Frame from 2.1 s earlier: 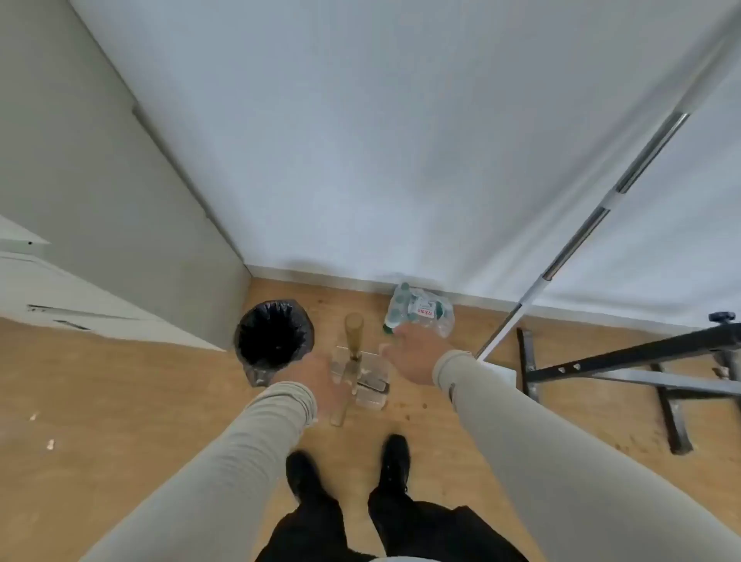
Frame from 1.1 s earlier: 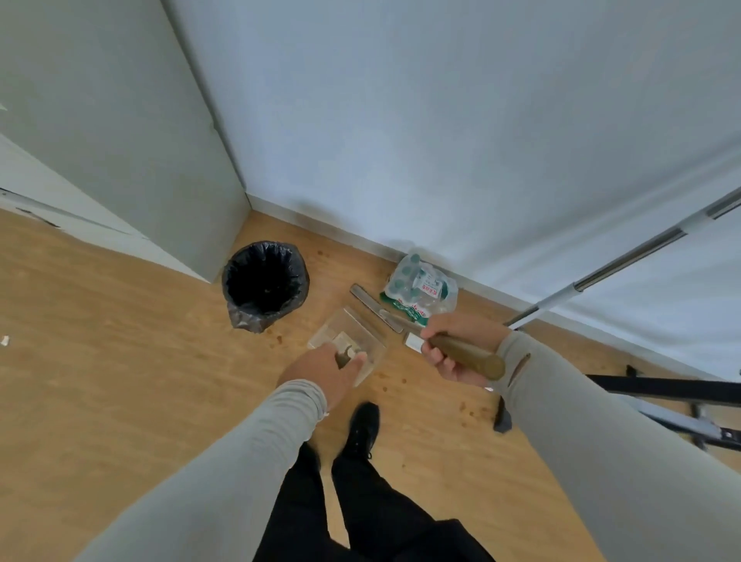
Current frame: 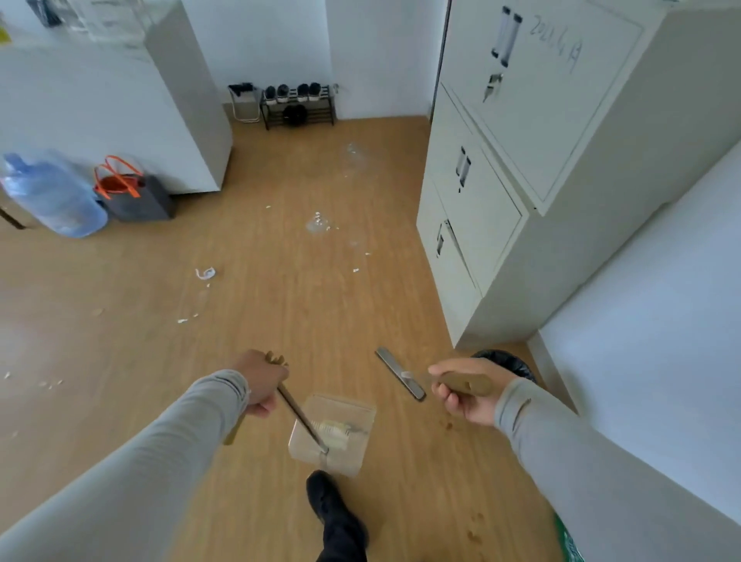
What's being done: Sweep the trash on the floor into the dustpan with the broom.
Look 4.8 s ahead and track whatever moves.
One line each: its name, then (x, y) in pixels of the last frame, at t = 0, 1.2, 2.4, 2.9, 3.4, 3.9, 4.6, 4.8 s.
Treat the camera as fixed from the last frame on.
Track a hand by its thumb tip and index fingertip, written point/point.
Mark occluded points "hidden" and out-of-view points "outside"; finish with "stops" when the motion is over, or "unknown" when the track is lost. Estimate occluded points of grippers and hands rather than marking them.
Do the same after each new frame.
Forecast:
long-handled broom: (431, 379) (382, 194) (360, 189) (350, 176) (343, 164) (363, 153) (359, 161) (348, 175)
clear long-handled dustpan: (331, 433) (318, 210) (308, 176) (302, 177) (297, 168) (312, 156) stops
small white paper scrap: (355, 270) (355, 270) (355, 270) (330, 273) hidden hidden hidden hidden
left hand: (284, 375)/(275, 387) (291, 204)/(287, 207) (297, 178)/(295, 181) (293, 178)/(293, 182) (286, 168)/(285, 172) (298, 154)/(299, 159) stops
right hand: (426, 374)/(433, 380) (391, 206)/(390, 202) (365, 189)/(367, 198) (365, 178)/(361, 177) (359, 162)/(357, 167) (372, 155)/(371, 163) (368, 162)/(365, 168) (359, 168)/(360, 178)

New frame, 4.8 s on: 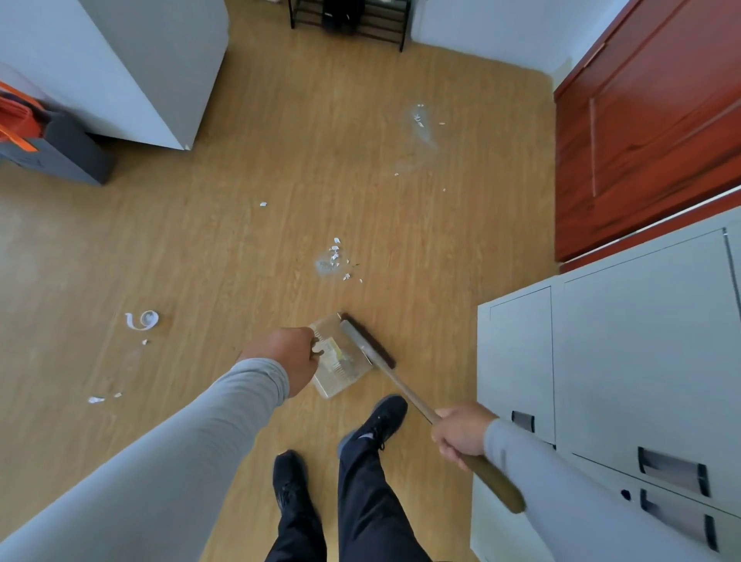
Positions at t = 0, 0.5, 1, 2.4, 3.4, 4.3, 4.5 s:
long-handled broom: (411, 395) (450, 313) (393, 256) (359, 248) (317, 243) (377, 196) (364, 155)
clear long-handled dustpan: (335, 355) (317, 328) (233, 269) (256, 216) (245, 221) (234, 198) (215, 176)
pile of white scraps and dust: (332, 260) (332, 260) (332, 260) (345, 273) hidden hidden hidden
left hand: (311, 349)/(308, 351) (262, 317)/(260, 316) (197, 250)/(199, 251) (222, 210)/(226, 215) (220, 207)/(225, 213) (177, 185)/(182, 186) (140, 156)/(142, 158)
right hand: (443, 439)/(436, 418) (478, 362)/(466, 349) (425, 308)/(419, 298) (364, 278)/(370, 279) (365, 271)/(365, 267) (408, 232)/(404, 224) (391, 189)/(387, 183)

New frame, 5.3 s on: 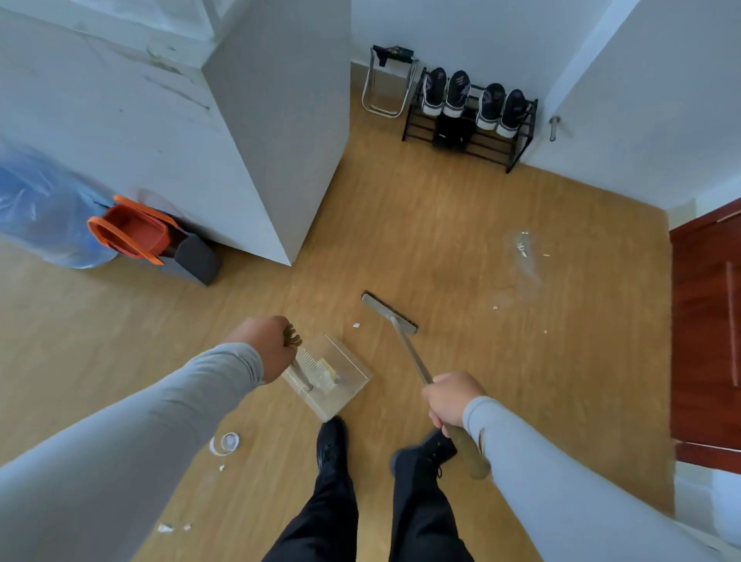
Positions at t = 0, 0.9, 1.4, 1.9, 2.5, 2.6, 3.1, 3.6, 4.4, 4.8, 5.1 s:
long-handled broom: (417, 359) (385, 362) (503, 361) (709, 402) (728, 359) (718, 344) (651, 303) (637, 294) (709, 260) (723, 233) (703, 224)
clear long-handled dustpan: (325, 375) (317, 343) (380, 339) (544, 305) (575, 254) (574, 246) (572, 239) (570, 230) (585, 207) (627, 179) (629, 175)
left hand: (290, 343)/(283, 340) (276, 334)/(276, 333) (342, 316)/(342, 311) (498, 269)/(494, 266) (552, 227)/(545, 227) (554, 223)/(548, 224) (557, 219)/(550, 220) (560, 216)/(550, 217) (568, 186)/(561, 187) (606, 162)/(596, 164) (612, 162)/(603, 164)
right hand: (435, 399)/(425, 391) (407, 402)/(398, 410) (533, 421)/(522, 397) (724, 454)/(705, 461) (740, 405)/outside (727, 387)/(727, 390) (654, 331)/(641, 333) (659, 322)/(646, 322) (729, 290)/(714, 292) outside/(727, 257) (723, 239)/(704, 243)

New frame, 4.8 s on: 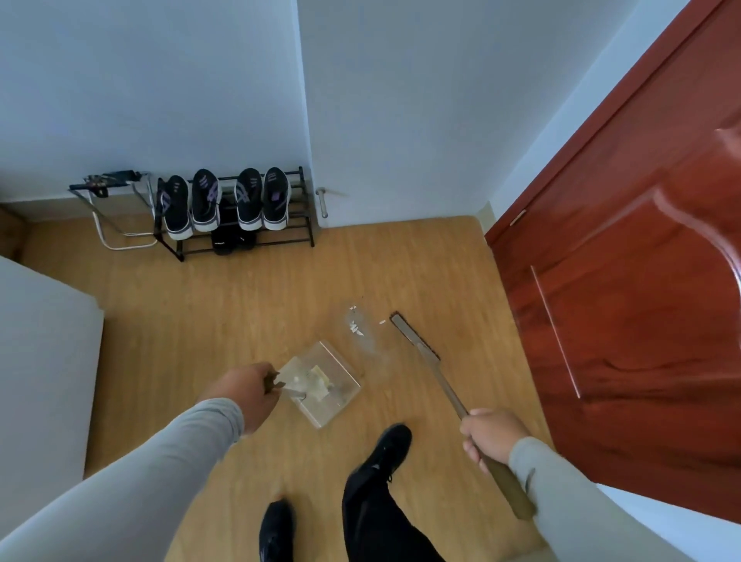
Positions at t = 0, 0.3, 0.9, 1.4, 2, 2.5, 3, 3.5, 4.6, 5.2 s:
long-handled broom: (449, 390) (441, 356) (418, 370) (370, 382) (416, 322) (397, 356) (379, 349) (418, 339) (405, 360) (329, 458)
clear long-handled dustpan: (318, 384) (335, 350) (319, 346) (313, 355) (315, 340) (318, 343) (314, 342) (299, 350) (247, 374) (256, 403)
streak of white crumbs and dust: (358, 328) (358, 328) (345, 299) (341, 301) (341, 301) hidden hidden hidden hidden hidden
left hand: (277, 386)/(276, 379) (303, 353)/(300, 351) (296, 343)/(294, 344) (291, 344)/(291, 347) (289, 337)/(290, 337) (293, 338)/(292, 335) (293, 343)/(290, 344) (261, 364)/(260, 363) (200, 386)/(200, 380) (210, 403)/(211, 400)
right hand: (468, 436)/(466, 414) (457, 388)/(453, 373) (457, 408)/(452, 390) (402, 416)/(398, 397) (435, 348)/(431, 352) (436, 380)/(428, 365) (409, 386)/(404, 386) (455, 369)/(444, 357) (429, 403)/(427, 384) (353, 517)/(354, 490)

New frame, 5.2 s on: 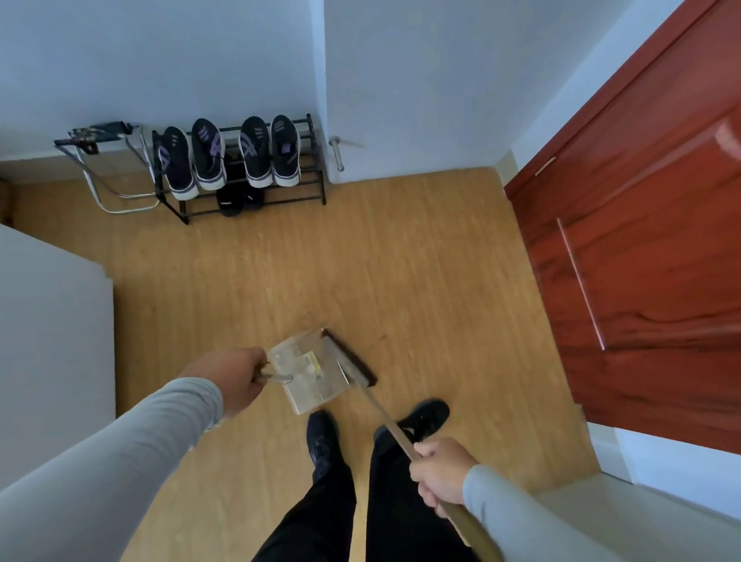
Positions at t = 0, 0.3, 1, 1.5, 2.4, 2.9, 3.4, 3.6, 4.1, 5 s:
long-handled broom: (388, 421) (431, 389) (420, 369) (401, 279) (315, 275) (261, 390) (246, 319) (249, 396) (175, 268) (268, 269)
clear long-handled dustpan: (309, 370) (299, 375) (275, 375) (260, 336) (177, 395) (137, 437) (124, 439) (110, 455) (96, 439) (116, 423)
left hand: (263, 371)/(262, 368) (260, 381)/(259, 379) (215, 394)/(219, 390) (214, 365)/(212, 361) (110, 462)/(108, 458) (109, 476)/(114, 474) (100, 477)/(104, 477) (90, 478)/(97, 474) (90, 477)/(99, 480) (95, 471)/(102, 473)
right hand: (423, 477)/(414, 449) (466, 451)/(457, 418) (471, 426)/(465, 402) (417, 308)/(413, 318) (338, 301)/(338, 299) (327, 398)/(315, 388) (278, 341)/(284, 341) (296, 415)/(299, 402) (199, 277)/(204, 274) (310, 285)/(306, 277)

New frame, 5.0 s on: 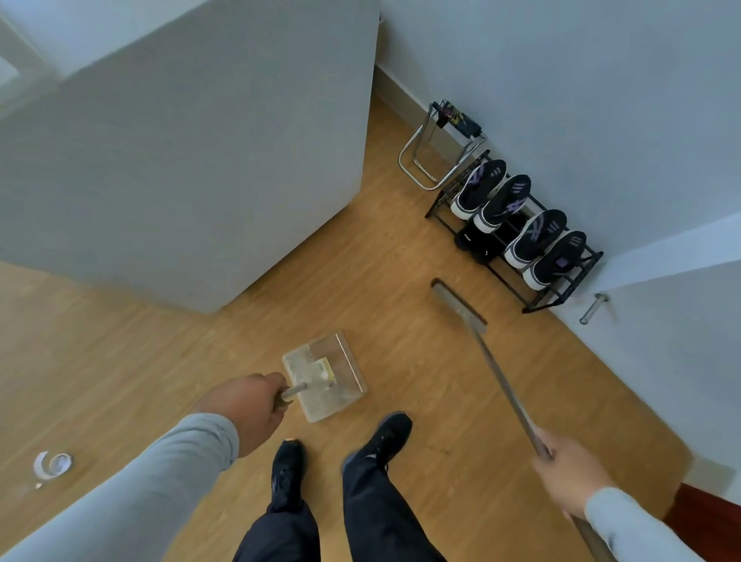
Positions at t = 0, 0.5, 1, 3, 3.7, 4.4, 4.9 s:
long-handled broom: (508, 389) (380, 509) outside outside outside outside outside
clear long-handled dustpan: (324, 375) (302, 431) (345, 550) outside outside outside outside
left hand: (287, 396)/(285, 396) (279, 416)/(277, 415) (304, 537)/(302, 532) outside outside outside outside
right hand: (538, 458)/(528, 432) outside/(419, 553) outside outside outside outside outside

